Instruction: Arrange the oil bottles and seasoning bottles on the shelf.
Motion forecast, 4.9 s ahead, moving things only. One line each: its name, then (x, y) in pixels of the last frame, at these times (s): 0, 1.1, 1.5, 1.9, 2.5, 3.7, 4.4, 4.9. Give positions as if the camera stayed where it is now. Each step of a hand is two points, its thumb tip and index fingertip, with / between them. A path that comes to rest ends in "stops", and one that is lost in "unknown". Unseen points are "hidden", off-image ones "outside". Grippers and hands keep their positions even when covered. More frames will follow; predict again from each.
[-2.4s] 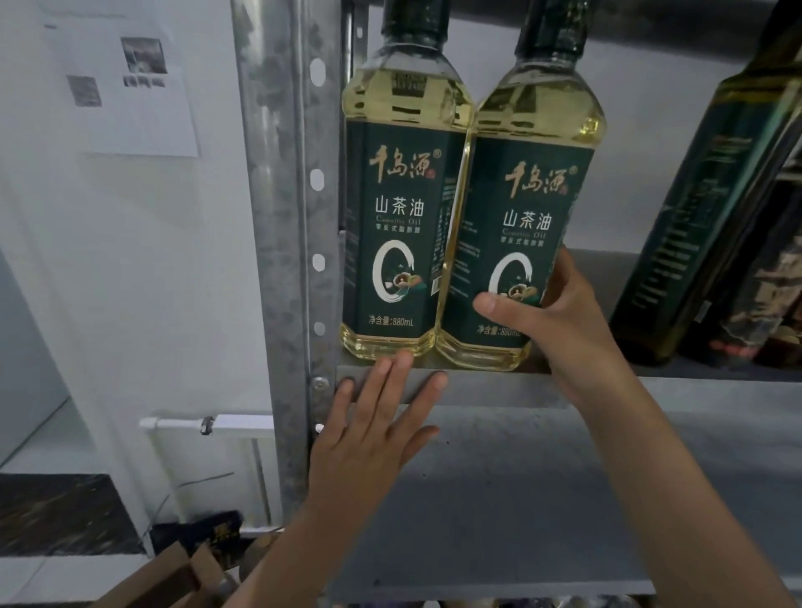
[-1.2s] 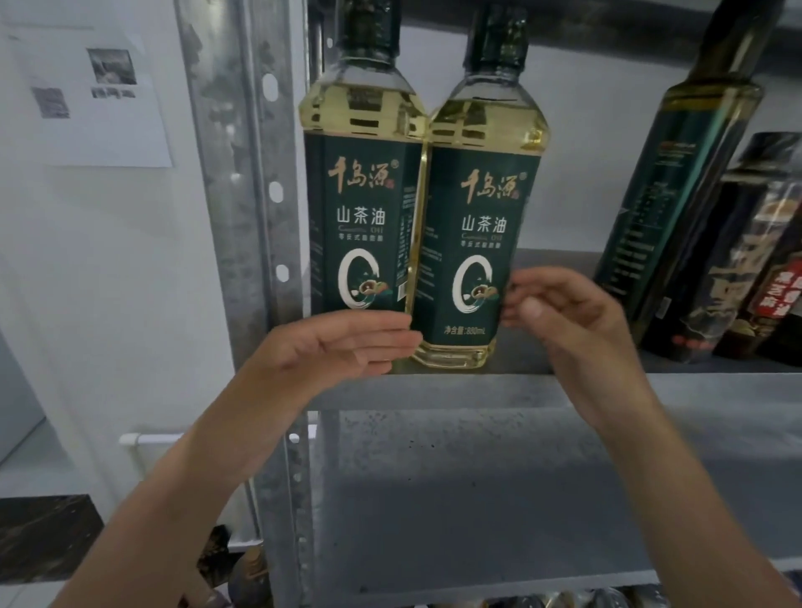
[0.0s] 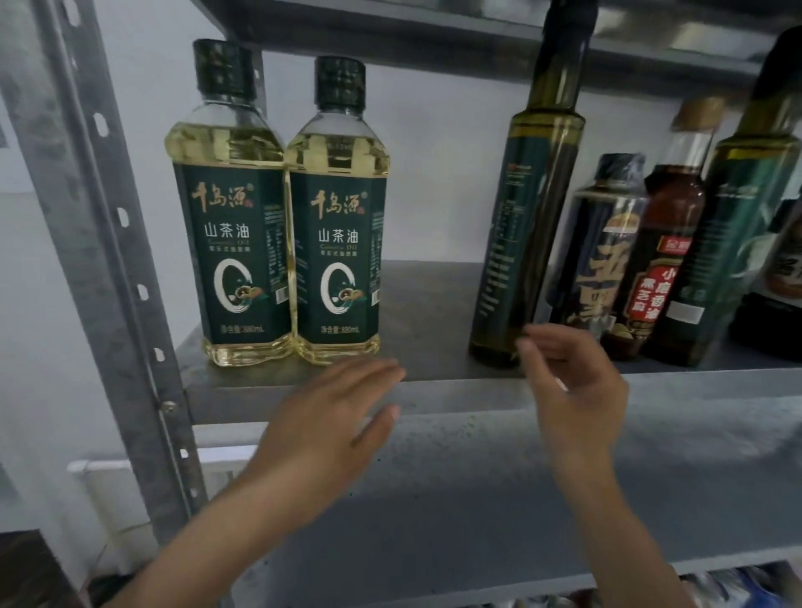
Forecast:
tall green olive oil bottle: (526, 213) (513, 215) (524, 213) (519, 217) (521, 214) (487, 212) (480, 213) (473, 211)
tall green olive oil bottle: (727, 226) (727, 226) (734, 221) (734, 222) (733, 230) (560, 218) (553, 219) (541, 219)
left hand: (398, 405)/(408, 388) (529, 324)/(468, 270) (516, 329)/(495, 279) (515, 341)/(483, 291) (509, 357)/(491, 298) (493, 319)/(461, 265) (483, 334)/(459, 273) (482, 321)/(450, 270)
right hand: (517, 343)/(524, 328) (580, 340)/(610, 302) (651, 328)/(723, 309) (655, 332)/(701, 305) (621, 366)/(669, 327) (504, 365)/(533, 296) (519, 364)/(541, 293) (496, 353)/(543, 301)

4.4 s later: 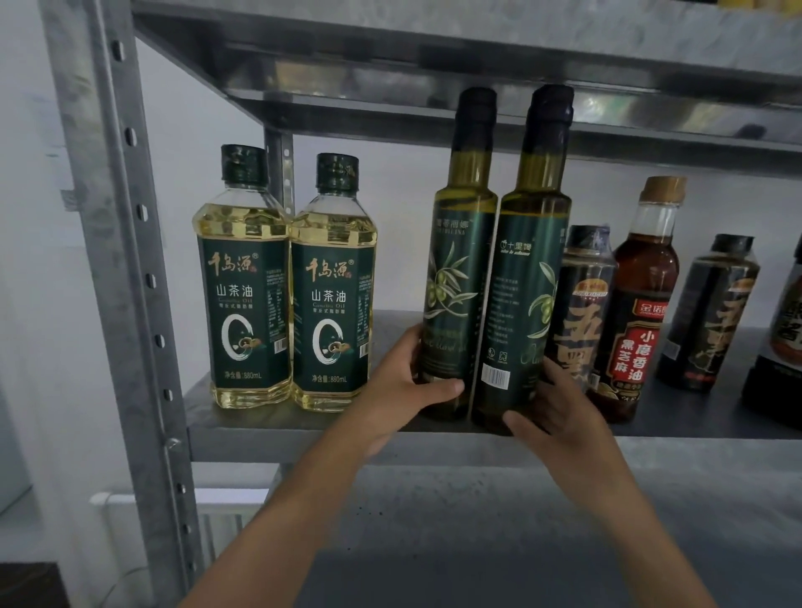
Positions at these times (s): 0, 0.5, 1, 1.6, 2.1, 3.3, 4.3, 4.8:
tall green olive oil bottle: (457, 276) (451, 274) (453, 275) (450, 283) (442, 277) (427, 269) (419, 263) (419, 263)
tall green olive oil bottle: (526, 282) (517, 281) (514, 281) (513, 285) (495, 278) (482, 269) (472, 266) (472, 265)
left hand: (464, 387)/(445, 328) (464, 375)/(437, 325) (472, 331)/(423, 232) (463, 252)/(495, 189) (455, 247)/(482, 190) (442, 342)/(407, 281) (386, 371)/(330, 314) (378, 358)/(282, 299)
right hand: (498, 419)/(519, 350) (476, 406)/(524, 357) (515, 357)/(549, 300) (517, 277)/(488, 168) (495, 270)/(478, 182) (456, 342)/(485, 288) (448, 357)/(476, 314) (461, 343)/(476, 309)

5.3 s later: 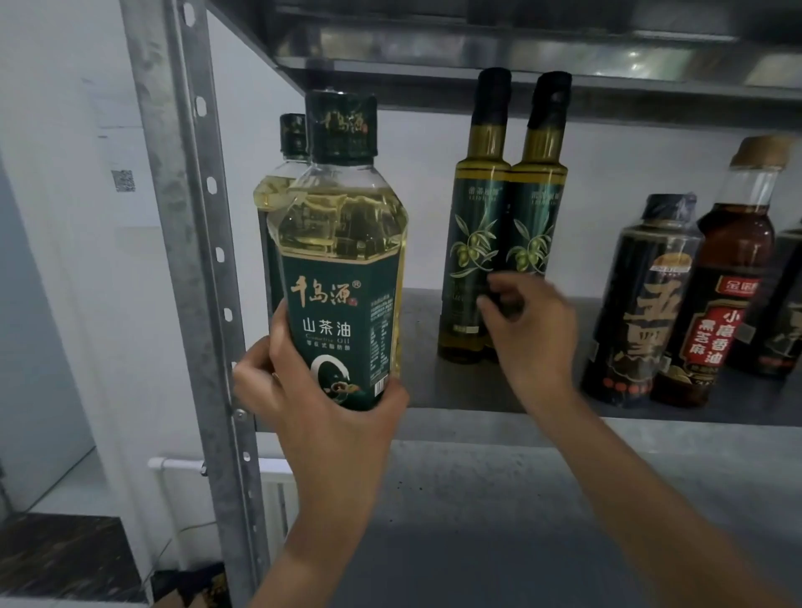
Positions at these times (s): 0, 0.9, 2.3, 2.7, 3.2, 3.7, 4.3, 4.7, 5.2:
camellia oil bottle with green label: (341, 295) (259, 312) (270, 284) (277, 282) (279, 289) (275, 282) (276, 275) (281, 271) (288, 276)
tall green olive oil bottle: (476, 236) (461, 239) (375, 230) (354, 226) (350, 224) (361, 226) stops
tall green olive oil bottle: (535, 232) (535, 232) (535, 232) (535, 232) (535, 232) (536, 241) (464, 234) (418, 230) (399, 229)
left hand: (389, 384)/(293, 312) (332, 403)/(228, 332) (329, 350)/(262, 307) (329, 351)/(275, 311) (333, 351)/(274, 311) (334, 348)/(265, 308) (339, 346)/(255, 298) (343, 346)/(258, 297) (354, 346)/(263, 297)
right hand: (482, 295)/(491, 272) (422, 186)/(455, 179) (373, 319)/(387, 284) (352, 310)/(363, 278) (366, 327)/(366, 287) (505, 326)/(532, 287) (438, 326)/(468, 291) (400, 321)/(420, 271) (383, 315)/(400, 275)

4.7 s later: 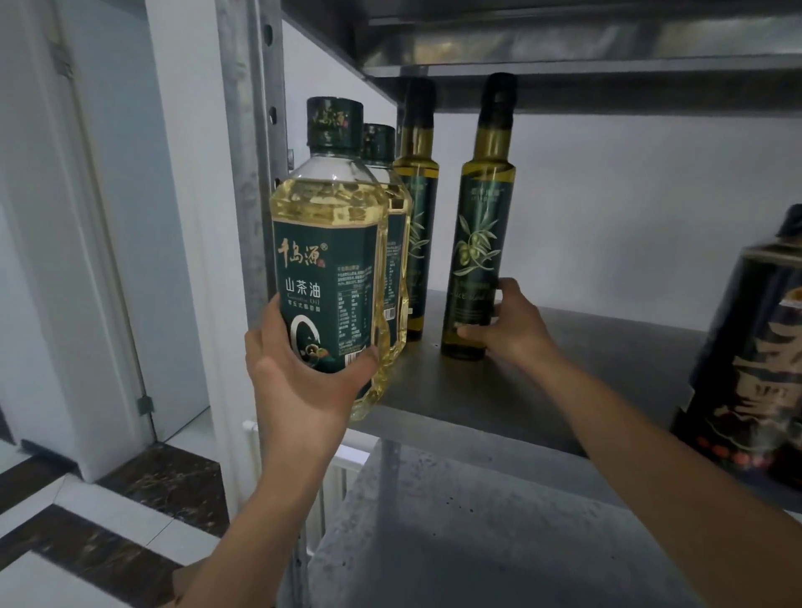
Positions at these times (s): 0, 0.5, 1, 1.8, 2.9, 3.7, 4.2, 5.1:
camellia oil bottle with green label: (332, 270) (336, 274) (429, 286) outside outside outside (585, 364) (359, 285)
tall green olive oil bottle: (481, 238) (458, 236) stops
tall green olive oil bottle: hidden hidden hidden outside outside hidden outside (534, 269)
left hand: (381, 349)/(311, 292) (391, 349)/(314, 292) (478, 377)/(403, 303) outside outside outside (640, 493)/(539, 370) (409, 357)/(322, 290)
right hand: (456, 331)/(486, 282) (440, 323)/(464, 284) (531, 421)/(527, 411) outside outside unknown

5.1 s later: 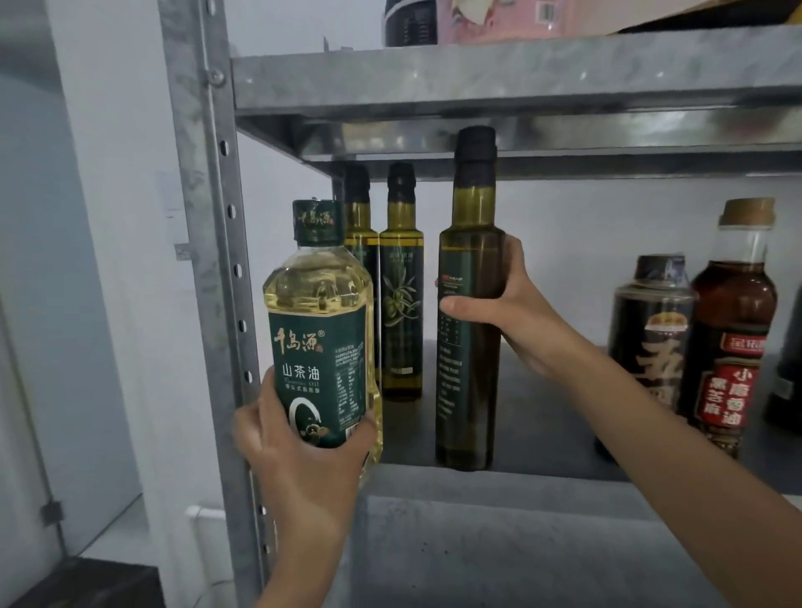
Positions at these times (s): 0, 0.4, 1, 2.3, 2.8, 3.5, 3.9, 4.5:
camellia oil bottle with green label: (391, 345) (391, 345) (391, 345) (391, 345) (391, 345) (314, 323) (318, 321) (322, 324)
camellia oil bottle with green label: (322, 351) (324, 346) (321, 349) (342, 344) (384, 333) (402, 331) (399, 328) (392, 328)
tall green olive oil bottle: (470, 320) (472, 316) (473, 309) (445, 295) (450, 271) stops
left hand: (375, 411)/(288, 360) (380, 416)/(301, 362) (377, 424)/(299, 364) (392, 412)/(316, 357) (429, 414)/(351, 340) (349, 384)/(288, 327) (354, 384)/(295, 335) (495, 434)/(489, 392)
right hand: (434, 306)/(467, 242) (464, 319)/(461, 265) (463, 370)/(474, 325) (438, 363)/(445, 319) (370, 377)/(404, 317) (388, 362)/(411, 320) (384, 358)/(410, 315) (580, 425)/(586, 400)

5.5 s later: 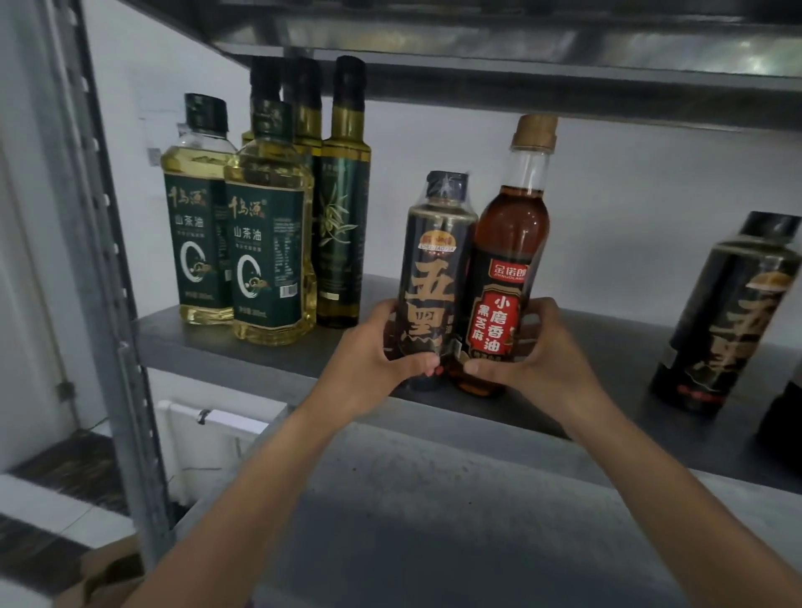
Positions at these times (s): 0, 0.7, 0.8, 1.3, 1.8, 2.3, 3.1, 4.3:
black seasoning bottle with gold characters: (434, 282) (349, 268) (349, 269) (347, 266) (348, 266) (351, 267) (353, 267) (330, 266)
sesame oil bottle with red label: (505, 270) (405, 247) (403, 247) (398, 247) (405, 248) (402, 242) (395, 238) (387, 237)
left hand: (437, 357)/(415, 302) (348, 337)/(335, 291) (348, 336)/(336, 291) (343, 328)/(333, 282) (341, 328)/(334, 281) (341, 328)/(335, 280) (340, 328)/(329, 280) (727, 413)/(672, 332)
right hand: (462, 360)/(507, 301) (375, 336)/(423, 286) (374, 334)/(421, 286) (376, 335)/(419, 287) (384, 330)/(428, 284) (391, 298)/(420, 273) (377, 301)/(403, 274) outside

